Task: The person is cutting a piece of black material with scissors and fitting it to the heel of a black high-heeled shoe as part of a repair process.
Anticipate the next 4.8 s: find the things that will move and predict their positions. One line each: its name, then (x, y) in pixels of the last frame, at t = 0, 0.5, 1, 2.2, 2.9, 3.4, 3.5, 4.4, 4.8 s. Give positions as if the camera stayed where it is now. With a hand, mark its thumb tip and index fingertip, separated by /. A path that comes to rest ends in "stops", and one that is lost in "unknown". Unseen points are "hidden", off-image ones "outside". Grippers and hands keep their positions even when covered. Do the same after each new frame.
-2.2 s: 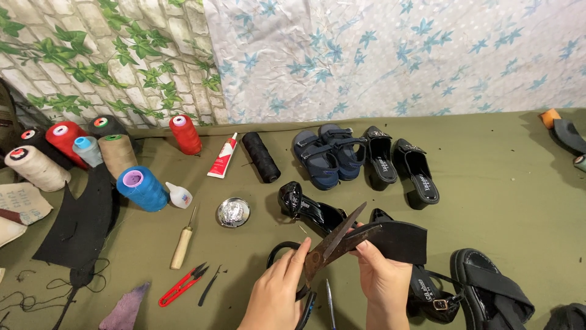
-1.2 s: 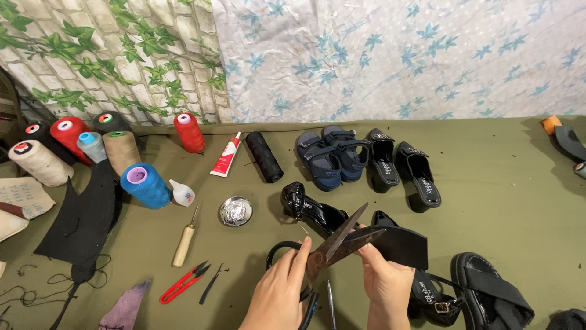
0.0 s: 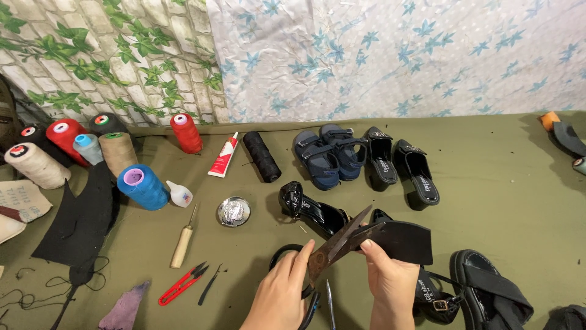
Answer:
pointed black sole piece: (400, 241) (393, 245) (389, 241) (379, 237) (383, 238) (376, 243) (377, 242) (367, 246) (367, 245)
right hand: (364, 242)/(372, 230) (355, 243)/(356, 234) (353, 242)/(359, 241) (366, 235)/(366, 221) (370, 236)/(370, 226) (361, 240)/(361, 228) (362, 240)/(362, 229) (356, 243)/(355, 233) (354, 244)/(354, 235)

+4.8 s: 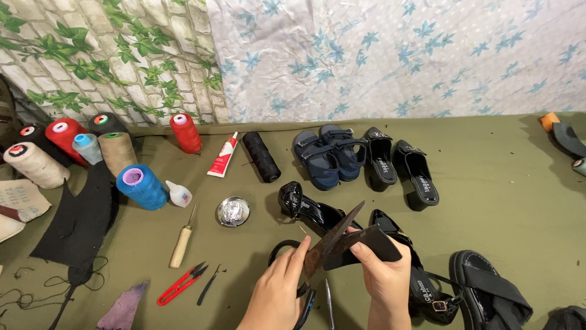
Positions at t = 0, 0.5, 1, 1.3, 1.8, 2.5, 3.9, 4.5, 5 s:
large black-handled scissors: (314, 258) (314, 258) (313, 258) (316, 259) (312, 255) (314, 256) (243, 231) (228, 231) (228, 231)
pointed black sole piece: (366, 246) (363, 249) (362, 249) (362, 250) (361, 247) (359, 251) (383, 209) (376, 205) (358, 207)
left hand: (296, 290)/(306, 237) (295, 289)/(304, 236) (298, 291)/(305, 235) (296, 288)/(308, 240) (295, 289)/(304, 233) (290, 286)/(306, 236) (263, 250)/(265, 222) (252, 263)/(251, 219) (253, 259)/(251, 220)
right hand: (354, 244)/(353, 236) (349, 246)/(346, 233) (349, 247)/(345, 238) (349, 247)/(346, 244) (353, 238)/(346, 229) (351, 241)/(346, 243) (405, 218)/(405, 194) (374, 219)/(378, 219) (364, 222)/(350, 201)

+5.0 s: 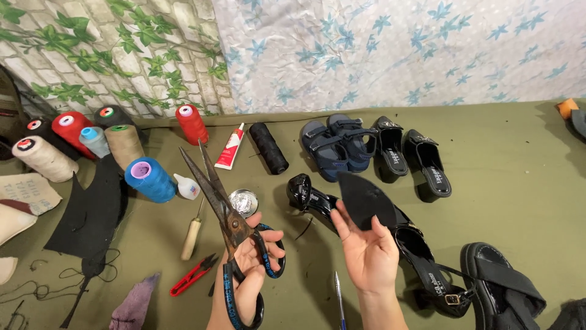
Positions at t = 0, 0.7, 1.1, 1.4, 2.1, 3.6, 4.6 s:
large black-handled scissors: (235, 227) (235, 245) (307, 258) (287, 242) (312, 253) (311, 253) (316, 257)
pointed black sole piece: (367, 202) (284, 246) (333, 244) (326, 244) (352, 239) (357, 242) (354, 235)
left hand: (261, 256)/(258, 216) (274, 255)/(266, 215) (304, 275)/(302, 236) (275, 276)/(275, 220) (285, 282)/(299, 230) (283, 274)/(304, 230) (294, 284)/(313, 240)
right hand: (374, 217)/(359, 195) (322, 259)/(325, 211) (327, 245)/(324, 235) (345, 233)/(343, 222) (354, 237)/(344, 232) (354, 242)/(345, 242) (354, 234)/(348, 224)

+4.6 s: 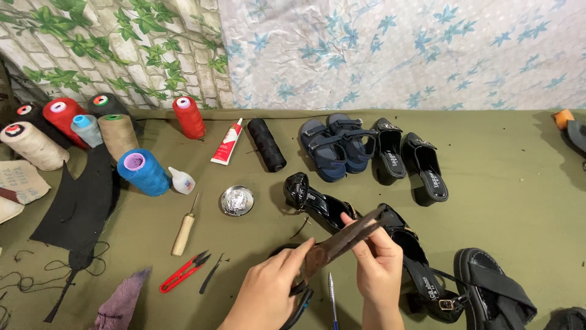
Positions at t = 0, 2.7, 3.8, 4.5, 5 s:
large black-handled scissors: (316, 258) outside outside stops
pointed black sole piece: (353, 237) (482, 281) (438, 278) (433, 269) (430, 268)
blue and clear ballpoint pen: (332, 302) (332, 302) outside (99, 329) (99, 329)
left hand: (290, 285)/(311, 240) outside (285, 321)/outside (35, 308)/(40, 287) (64, 261)/(57, 263)
right hand: (353, 236)/(347, 226) (525, 270)/(513, 250) (467, 259)/(462, 262) (460, 253)/(455, 257) (457, 253)/(451, 255)

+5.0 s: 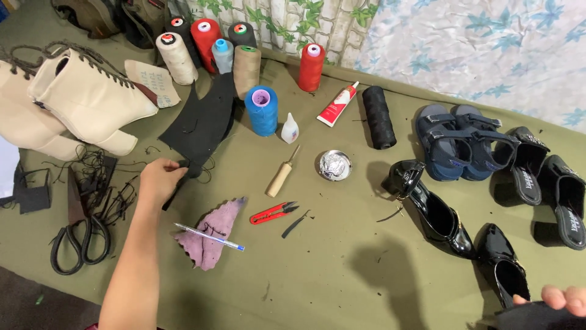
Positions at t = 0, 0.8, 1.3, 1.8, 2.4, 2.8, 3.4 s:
pointed black sole piece: (540, 318) (542, 317) (553, 329) outside (375, 266) stops
small black heel piece: (191, 169) (203, 154) (258, 179) (300, 216) (323, 245) (333, 249) (337, 253)
glossy black high-heeled shoe: (503, 270) (503, 270) (503, 270) (503, 270) (503, 270) (524, 306) (535, 290)
left hand: (185, 170)/(179, 169) (191, 154)/(188, 151) (221, 157)/(277, 159) (296, 201)/(325, 196) (323, 234)/(334, 226) (321, 232)/(344, 228) (319, 230)/(349, 233)
right hand: outside outside outside outside (465, 321)/(469, 304) outside outside

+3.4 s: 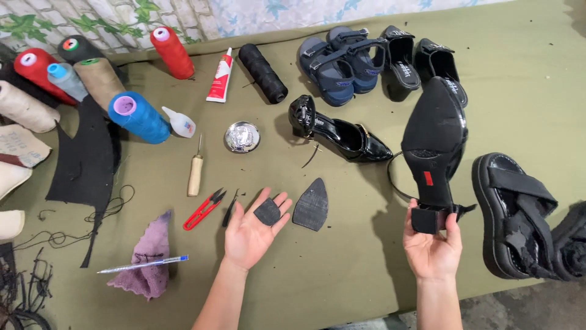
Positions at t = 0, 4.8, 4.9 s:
left hand: (238, 201)/(271, 189) (98, 163)/(95, 169) (98, 169)/(98, 171)
right hand: (453, 215)/(436, 200) (423, 190)/(419, 185) (429, 194)/(423, 188)

